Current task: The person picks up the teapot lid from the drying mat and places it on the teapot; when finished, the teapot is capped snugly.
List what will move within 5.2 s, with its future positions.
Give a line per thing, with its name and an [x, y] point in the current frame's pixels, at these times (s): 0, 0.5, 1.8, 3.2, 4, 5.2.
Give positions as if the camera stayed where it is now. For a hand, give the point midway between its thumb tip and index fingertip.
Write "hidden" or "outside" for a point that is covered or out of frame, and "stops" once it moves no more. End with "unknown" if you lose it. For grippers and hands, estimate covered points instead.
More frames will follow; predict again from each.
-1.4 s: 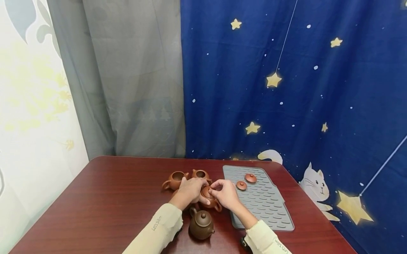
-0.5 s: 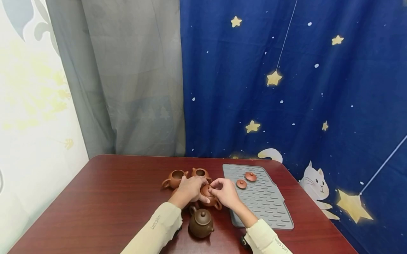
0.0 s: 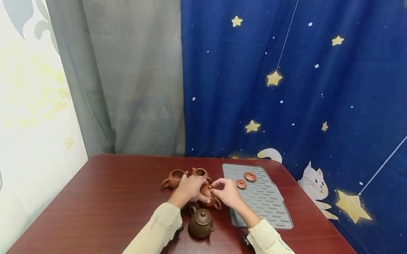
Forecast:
left hand: [205, 194] [206, 190] [172, 176] stops
right hand: [207, 189] [212, 188] [230, 184] [243, 180] [244, 176] [249, 180]

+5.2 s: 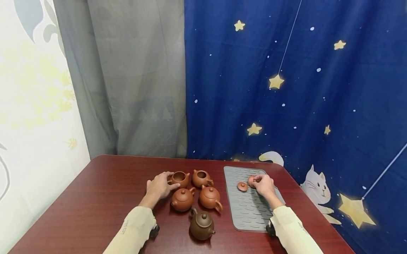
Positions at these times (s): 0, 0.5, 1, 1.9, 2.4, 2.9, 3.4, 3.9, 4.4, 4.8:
reddish-brown clay teapot lid: [252, 181] [250, 182] [239, 178] [220, 175] [210, 175] [204, 173] [198, 174] [193, 175] [189, 173] [186, 173]
right hand: [250, 182] [248, 180] [237, 176] [218, 174] [209, 173] [202, 171] [196, 172] [191, 173] [187, 171] [184, 171]

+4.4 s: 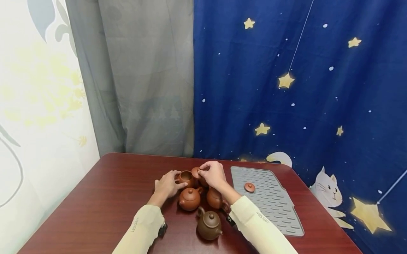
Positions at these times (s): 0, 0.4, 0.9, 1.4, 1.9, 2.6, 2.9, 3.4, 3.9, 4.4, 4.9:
reddish-brown clay teapot lid: [196, 173] [193, 172] [191, 172] [187, 173] [185, 175] [186, 175] [187, 174] [187, 174] [187, 174] hidden hidden
left hand: [180, 178] [180, 179] [180, 178] [180, 178] [179, 178] [179, 179] [179, 178] [180, 178] [180, 177] [191, 171] [201, 173]
right hand: [195, 171] [191, 170] [188, 170] [185, 171] [183, 173] [184, 173] [190, 171] [200, 168] [210, 172] [220, 176] [233, 178]

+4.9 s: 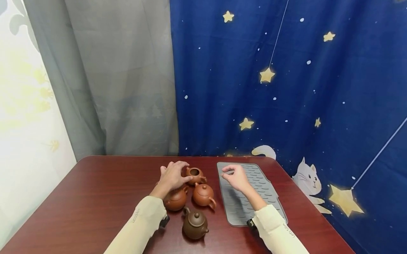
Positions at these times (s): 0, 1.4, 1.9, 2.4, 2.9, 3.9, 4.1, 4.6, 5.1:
reddish-brown clay teapot lid: hidden [235, 181] [235, 181] [228, 176] [217, 173] [200, 169] [199, 169] [195, 170] [194, 171]
right hand: [219, 175] [232, 181] [232, 181] [224, 176] [215, 174] [198, 169] [196, 169] [192, 170] [191, 171]

